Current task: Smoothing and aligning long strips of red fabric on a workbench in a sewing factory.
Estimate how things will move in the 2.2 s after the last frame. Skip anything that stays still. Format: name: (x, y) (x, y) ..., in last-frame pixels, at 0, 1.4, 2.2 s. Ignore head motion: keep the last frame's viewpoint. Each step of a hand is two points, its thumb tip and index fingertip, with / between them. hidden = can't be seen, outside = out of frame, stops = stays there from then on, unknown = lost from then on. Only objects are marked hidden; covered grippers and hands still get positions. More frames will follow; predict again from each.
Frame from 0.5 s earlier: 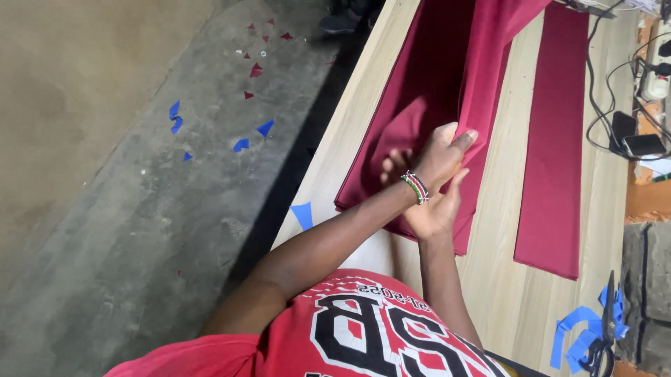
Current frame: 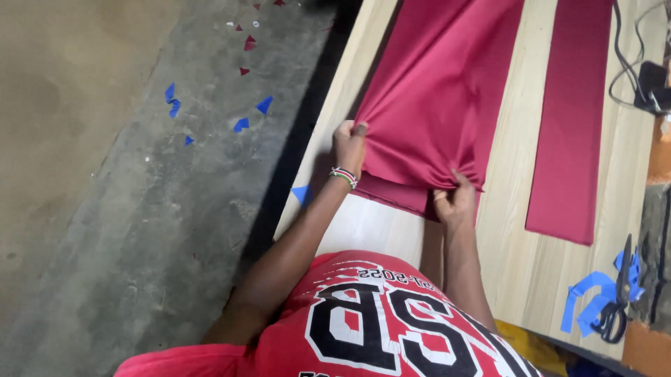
wide red fabric panel: (438, 89) (435, 111) (436, 105)
left hand: (363, 126)/(365, 130) (347, 171)/(346, 174) (345, 171)/(343, 175)
right hand: (452, 164)/(451, 166) (474, 213)/(479, 217) (526, 210)/(523, 217)

